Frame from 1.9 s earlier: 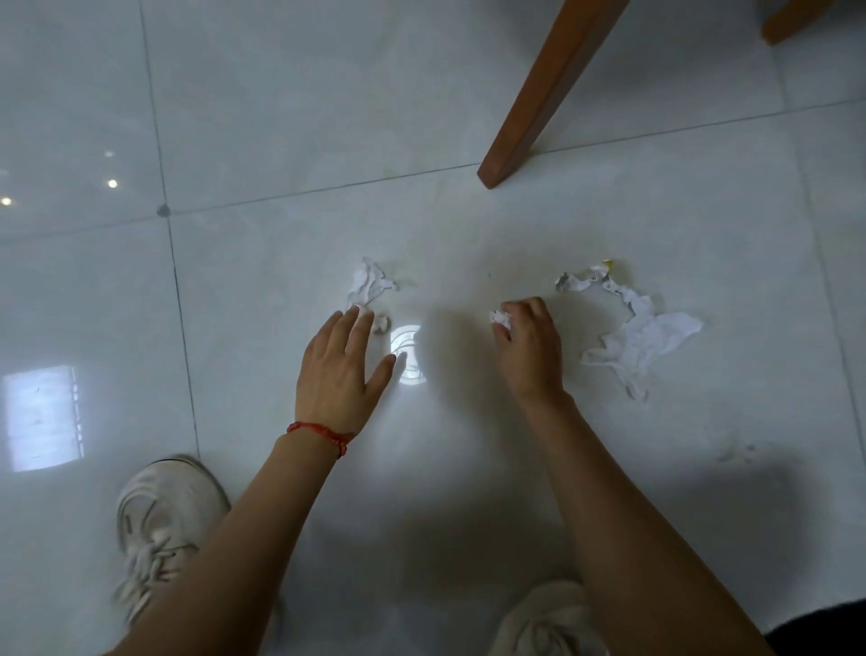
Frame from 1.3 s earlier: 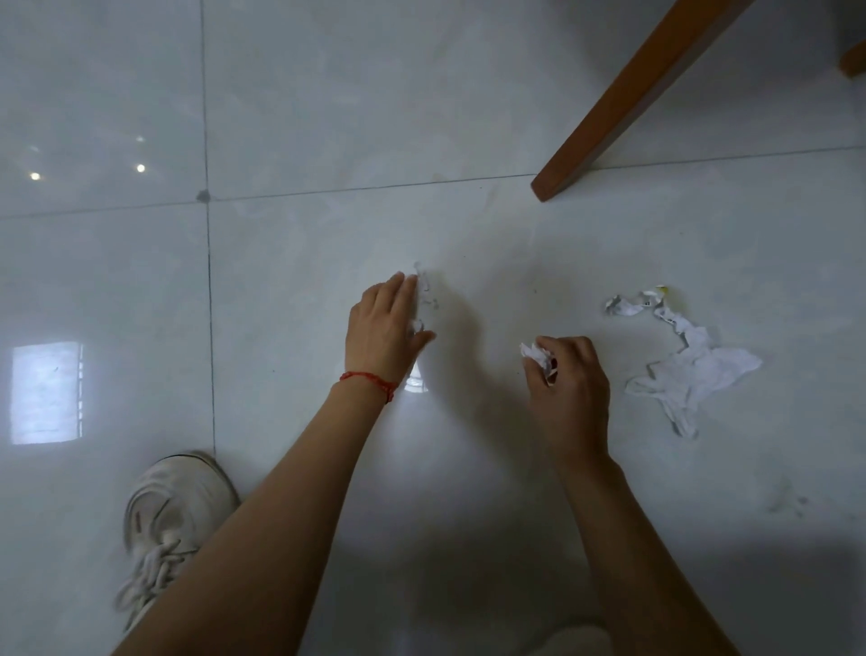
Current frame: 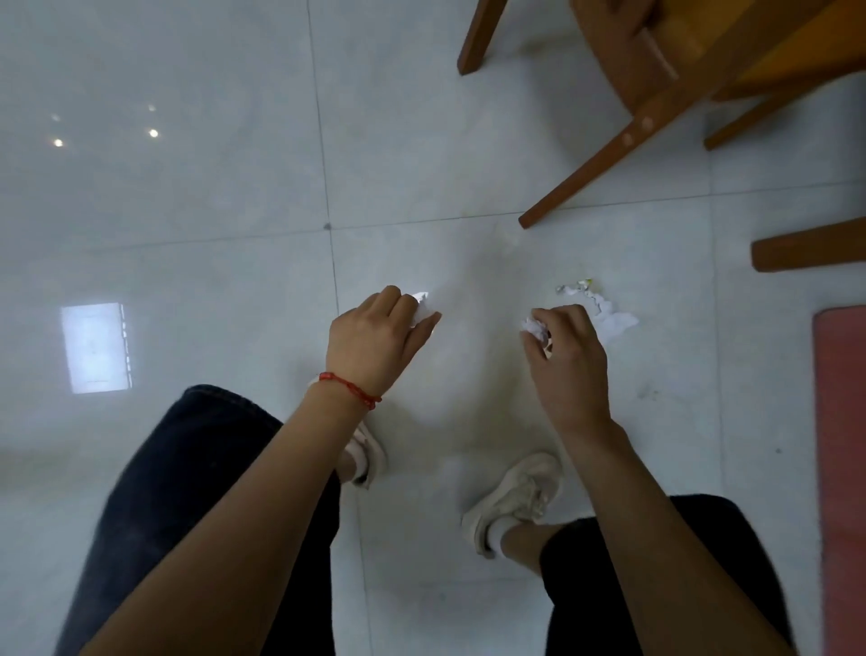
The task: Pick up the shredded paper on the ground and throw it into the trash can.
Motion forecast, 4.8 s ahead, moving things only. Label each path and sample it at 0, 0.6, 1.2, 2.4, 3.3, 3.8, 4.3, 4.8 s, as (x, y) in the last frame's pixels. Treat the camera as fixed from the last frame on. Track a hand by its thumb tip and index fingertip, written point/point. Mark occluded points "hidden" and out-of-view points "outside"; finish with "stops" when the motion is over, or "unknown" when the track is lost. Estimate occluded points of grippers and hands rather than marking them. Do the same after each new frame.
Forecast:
small crumpled white paper scrap: (536, 329) (332, 264) hidden hidden hidden hidden hidden outside
torn white paper scrap: (418, 308) outside hidden hidden hidden hidden hidden outside
left hand: (426, 314)/(405, 314) outside unknown
right hand: (530, 330)/(531, 320) (299, 283)/(293, 193) unknown

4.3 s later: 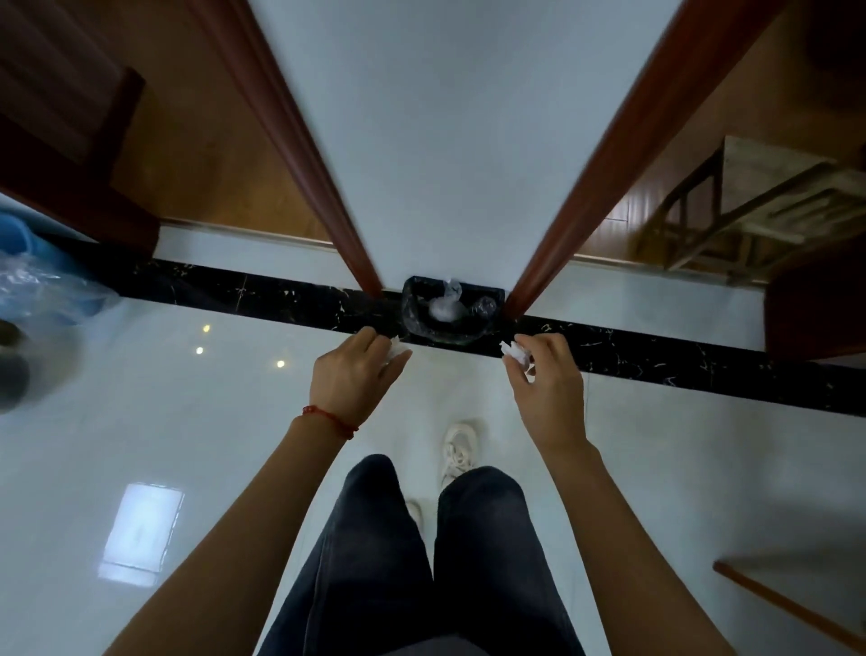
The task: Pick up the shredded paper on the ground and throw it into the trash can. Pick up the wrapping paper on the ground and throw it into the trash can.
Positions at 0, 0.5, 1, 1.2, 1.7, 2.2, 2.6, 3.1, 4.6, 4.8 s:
small crumpled white paper scrap: (517, 354) (494, 311) (486, 319) (486, 318) (483, 316) (458, 290) (463, 286) (463, 286) hidden hidden
torn white paper scrap: (396, 349) (417, 315) (439, 308) (444, 297) (428, 310) (428, 310) (428, 310) (428, 310) hidden hidden
left hand: (403, 348)/(381, 360) (430, 295)/(408, 310) (441, 303)/(428, 304) (444, 295)/(434, 294) (441, 304)/(432, 281) (422, 307)/(410, 289) (425, 298)/(413, 281) (433, 285)/(418, 263) outside outside
right hand: (505, 357)/(513, 339) (487, 311)/(494, 300) (479, 321)/(485, 312) (478, 320)/(484, 312) (475, 316)/(480, 308) (454, 292)/(468, 281) (462, 300)/(479, 282) (510, 299)/(533, 281) outside outside

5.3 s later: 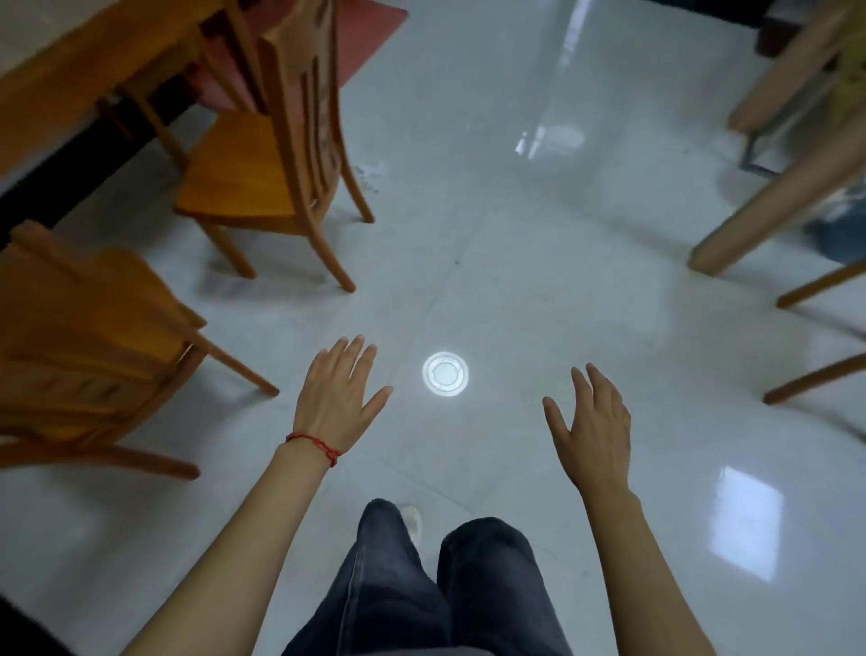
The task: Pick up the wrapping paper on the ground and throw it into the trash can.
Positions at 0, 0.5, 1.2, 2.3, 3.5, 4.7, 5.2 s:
left hand: (386, 390)/(365, 353) (546, 224)/(509, 222) (614, 40)/(583, 51) outside outside outside (360, 51)/(364, 83)
right hand: (548, 400)/(576, 371) (656, 278)/(685, 262) (700, 89)/(722, 80) outside outside outside (350, 57)/(336, 62)

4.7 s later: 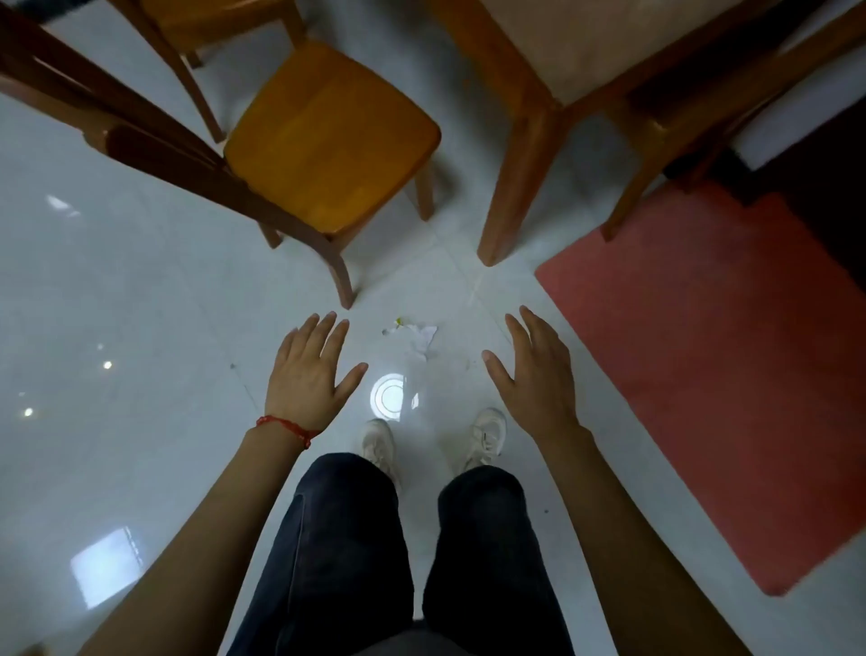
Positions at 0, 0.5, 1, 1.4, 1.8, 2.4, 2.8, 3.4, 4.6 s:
yellow and white wrapper strip: (399, 325) (399, 325) (399, 325) (399, 325) (405, 322) (408, 323) (400, 322) (372, 326) (133, 428)
large white tissue paper piece: (422, 338) (422, 338) (422, 338) (422, 338) (420, 339) (423, 337) (423, 332) (405, 315) (221, 319)
left hand: (374, 354)/(342, 327) (382, 325)/(361, 319) (395, 342)/(384, 331) (398, 336)/(387, 324) (400, 322)/(389, 313) (405, 326)/(401, 323) (395, 321)/(393, 321) (364, 321)/(362, 326) (117, 438)/(107, 446)
right hand: (487, 351)/(508, 316) (437, 329)/(450, 309) (428, 328)/(436, 314) (424, 332)/(429, 318) (434, 330)/(436, 330) (436, 330)/(437, 329) (433, 325)/(434, 324) (416, 313)/(417, 311) (239, 295)/(237, 292)

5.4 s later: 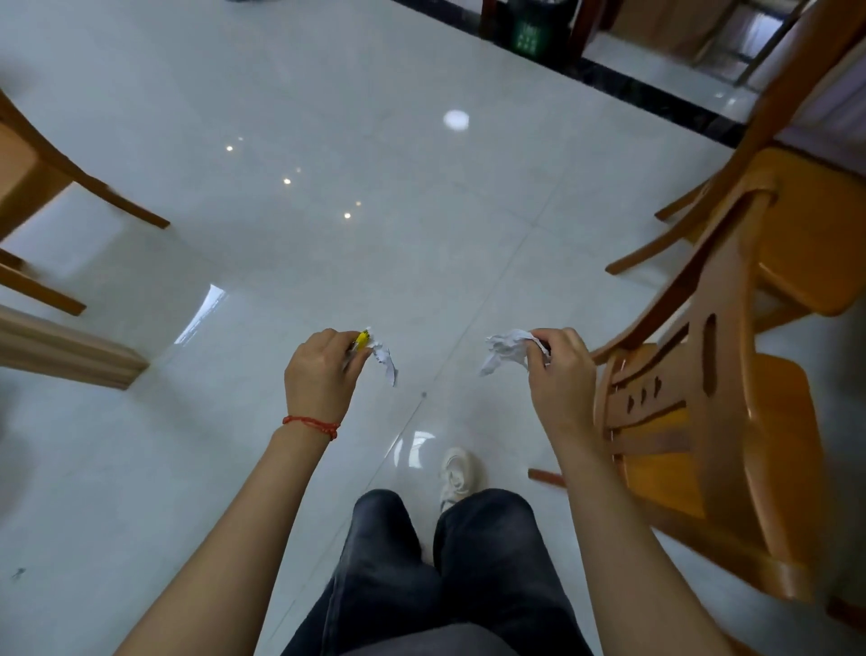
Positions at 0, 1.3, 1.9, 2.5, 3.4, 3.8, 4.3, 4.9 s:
yellow and white wrapper strip: (376, 349) outside outside outside outside outside outside outside
large white tissue paper piece: (507, 349) outside outside outside outside outside outside outside
left hand: (365, 348)/(358, 347) outside outside outside outside outside outside outside
right hand: (534, 340)/(532, 335) outside outside outside outside outside outside outside

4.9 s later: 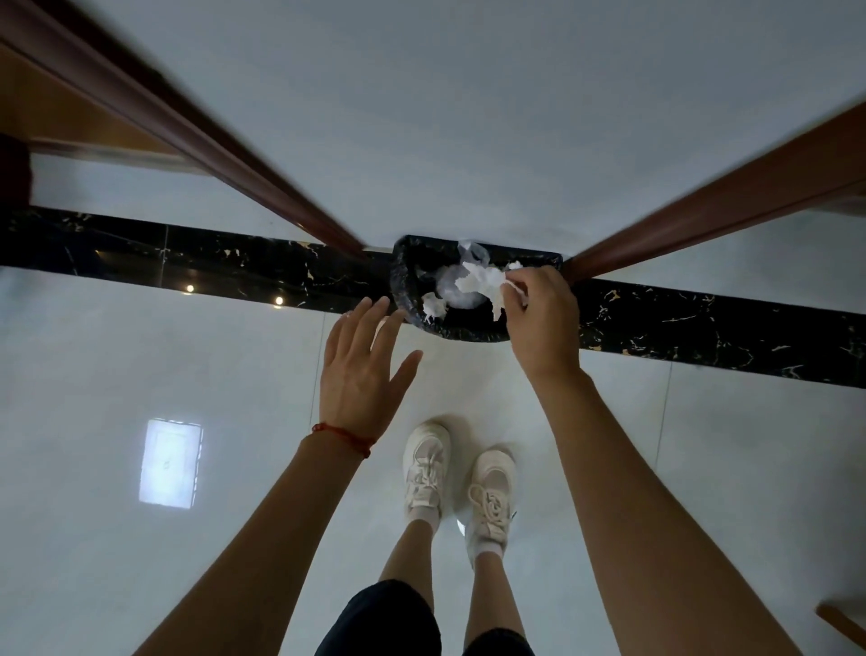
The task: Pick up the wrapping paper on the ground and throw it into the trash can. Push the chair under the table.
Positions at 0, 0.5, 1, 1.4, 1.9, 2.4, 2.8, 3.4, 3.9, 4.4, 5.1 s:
large white tissue paper piece: (486, 283) (516, 300) (516, 300) (516, 300) (516, 300) (516, 300) hidden hidden hidden hidden hidden
left hand: (412, 355)/(395, 317) (414, 374)/(392, 322) (496, 513)/(426, 403) unknown
right hand: (508, 284)/(511, 279) (553, 344)/(586, 301) (767, 594)/(843, 542) outside unknown

